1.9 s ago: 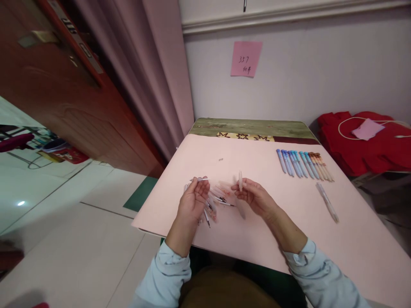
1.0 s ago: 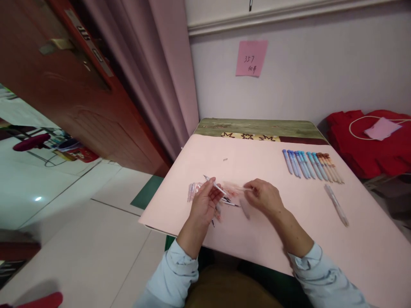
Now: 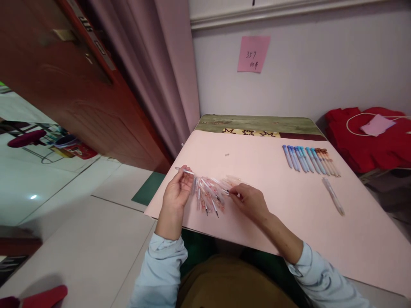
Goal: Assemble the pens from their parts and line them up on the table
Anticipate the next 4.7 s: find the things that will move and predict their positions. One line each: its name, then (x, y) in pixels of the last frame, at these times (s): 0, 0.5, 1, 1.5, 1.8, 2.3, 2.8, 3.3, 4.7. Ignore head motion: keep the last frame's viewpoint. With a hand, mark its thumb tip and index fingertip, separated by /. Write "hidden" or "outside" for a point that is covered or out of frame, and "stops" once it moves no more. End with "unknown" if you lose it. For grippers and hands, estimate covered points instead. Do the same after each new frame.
white pen tip section with refill: (186, 171) (175, 176) (171, 180) (167, 179) (194, 175) (216, 175) (198, 173) (205, 177) (215, 183)
translucent pen barrel: hidden hidden hidden (186, 188) (223, 182) (237, 183) (246, 182) (226, 186) (233, 193)
left hand: (183, 171)/(184, 166) (173, 175)/(173, 171) (167, 179)/(169, 174) (165, 179)/(165, 175) (193, 173)/(193, 171) (216, 172)/(215, 171) (199, 170)/(199, 169) (206, 175)/(206, 174) (220, 181)/(218, 184)
right hand: (234, 194)/(231, 195) (214, 188)/(211, 190) (186, 193)/(193, 180) (187, 191)/(188, 188) (231, 183)/(233, 177) (248, 190)/(248, 186) (254, 184)/(255, 180) (234, 191)/(236, 187) (239, 199)/(241, 195)

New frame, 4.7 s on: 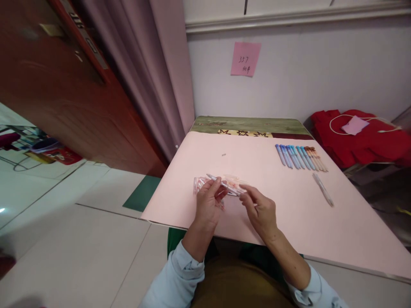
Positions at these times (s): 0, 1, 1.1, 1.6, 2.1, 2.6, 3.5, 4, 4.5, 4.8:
white pen tip section with refill: (217, 181) (230, 184) (234, 180) (239, 156) (249, 145) (243, 150) (309, 163) (311, 175) stops
translucent pen barrel: (234, 190) (249, 200) (252, 195) (251, 177) (257, 173) (251, 169) (309, 175) stops
left hand: (221, 179)/(220, 182) (232, 178)/(230, 179) (235, 177)/(232, 179) (239, 166)/(236, 166) (244, 157)/(243, 158) (240, 161)/(240, 162) (239, 200)/(247, 193) (200, 193)/(200, 192) (188, 186)/(187, 184) (192, 184)/(193, 183)
right hand: (241, 195)/(242, 191) (254, 197)/(248, 200) (251, 204)/(253, 199) (251, 185)/(249, 189) (255, 173)/(250, 189) (249, 176)/(242, 187) (303, 177)/(305, 183) (301, 181)/(305, 185) (269, 186)/(271, 191) (260, 190)/(260, 194)

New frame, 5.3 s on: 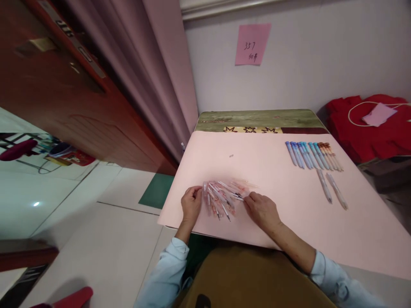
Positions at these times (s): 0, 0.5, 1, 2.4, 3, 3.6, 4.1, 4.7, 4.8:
thin white pen refill: (237, 197) (252, 193) (265, 186) (276, 182) (276, 187) (268, 192) (239, 197) hidden hidden
white pen grip section: hidden hidden (208, 183) (233, 180) (241, 186) (242, 189) (231, 196) (179, 197) (181, 200)
left hand: (202, 190)/(203, 188) (204, 187)/(203, 188) (209, 184)/(208, 183) (234, 177)/(232, 176) (237, 185)/(237, 184) (238, 188)/(237, 187) (230, 196)/(229, 194) (177, 200)/(179, 195) (178, 202)/(179, 197)
right hand: (247, 200)/(248, 203) (265, 196)/(265, 197) (277, 194)/(276, 196) (277, 186)/(278, 188) (256, 186)/(257, 186) (253, 192)/(250, 190) (245, 202)/(241, 193) (209, 191)/(210, 193) (205, 190)/(206, 191)

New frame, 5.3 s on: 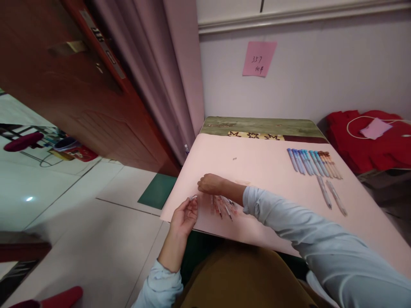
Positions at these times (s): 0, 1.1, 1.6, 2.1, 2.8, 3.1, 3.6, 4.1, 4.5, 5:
white pen grip section: (192, 198) (236, 178) (234, 174) (240, 174) (250, 175) (252, 176) (254, 176) (258, 174) (261, 173) (272, 170)
translucent pen barrel: hidden (267, 189) (270, 188) (253, 183) (256, 185) (263, 189) (263, 191) (261, 188) (262, 189) (268, 186)
left hand: (191, 200)/(191, 197) (228, 181)/(227, 180) (228, 177)/(227, 177) (232, 178)/(230, 178) (241, 179)/(236, 181) (241, 179)/(236, 181) (242, 178)/(238, 181) (245, 179)/(241, 180) (248, 178)/(243, 179) (255, 174)/(252, 175)
right hand: (202, 189)/(204, 190) (259, 190)/(255, 187) (265, 190)/(261, 185) (258, 189)/(252, 183) (263, 191)/(260, 191) (260, 194)/(263, 188) (261, 194)/(264, 194) (265, 193)/(264, 200) (265, 196)/(265, 196) (270, 191)/(270, 195)

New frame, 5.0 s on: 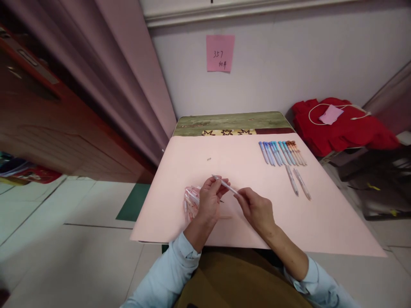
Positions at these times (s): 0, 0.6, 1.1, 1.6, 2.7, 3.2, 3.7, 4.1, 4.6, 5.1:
white pen grip section: (220, 180) (221, 179) (219, 179) (223, 172) (286, 170) (292, 180) stops
translucent pen barrel: (232, 190) (234, 189) (232, 190) (231, 186) (290, 180) (292, 183) (295, 187) stops
left hand: (221, 179)/(220, 178) (222, 178)/(221, 177) (222, 178)/(220, 177) (230, 185)/(229, 184) (229, 199)/(231, 192) (195, 203)/(196, 201) (182, 207)/(182, 208) (207, 168)/(207, 165) (208, 160)/(210, 160) (192, 171)/(191, 172)
right hand: (237, 194)/(239, 197) (239, 193)/(237, 199) (236, 195)/(234, 196) (236, 193)/(231, 201) (287, 184)/(288, 182) (282, 183)/(285, 181) (236, 176)/(235, 177) (240, 174)/(239, 176) (237, 173)/(236, 176) (234, 178)/(232, 180)

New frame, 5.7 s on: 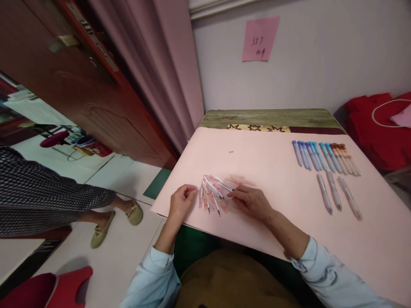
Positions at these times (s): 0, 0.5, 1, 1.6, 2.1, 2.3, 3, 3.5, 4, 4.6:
white pen grip section: (201, 196) (200, 193) (187, 178) (210, 175) (209, 181) (208, 181) (186, 181) (185, 185) (194, 181) (199, 183)
thin white pen refill: (222, 184) (222, 184) (227, 187) (237, 188) (234, 196) (233, 197) (204, 181) (202, 182) (212, 182) (219, 188)
translucent pen barrel: hidden hidden hidden hidden hidden hidden hidden (230, 188) (239, 192) (242, 196)
left hand: (195, 191)/(195, 192) (203, 201)/(198, 198) (192, 184)/(192, 179) (215, 177)/(215, 177) (216, 183)/(214, 184) (215, 184)/(213, 184) (194, 181)/(196, 180) (190, 184)/(190, 183) (201, 181)/(203, 179) (207, 183)/(208, 183)
right hand: (236, 198)/(229, 197) (243, 189)/(242, 190) (236, 193)/(239, 194) (253, 201)/(252, 201) (251, 207)/(250, 208) (249, 209)/(247, 209) (239, 195)/(239, 193) (232, 197)/(233, 201) (244, 199)/(245, 200) (247, 202)/(248, 201)

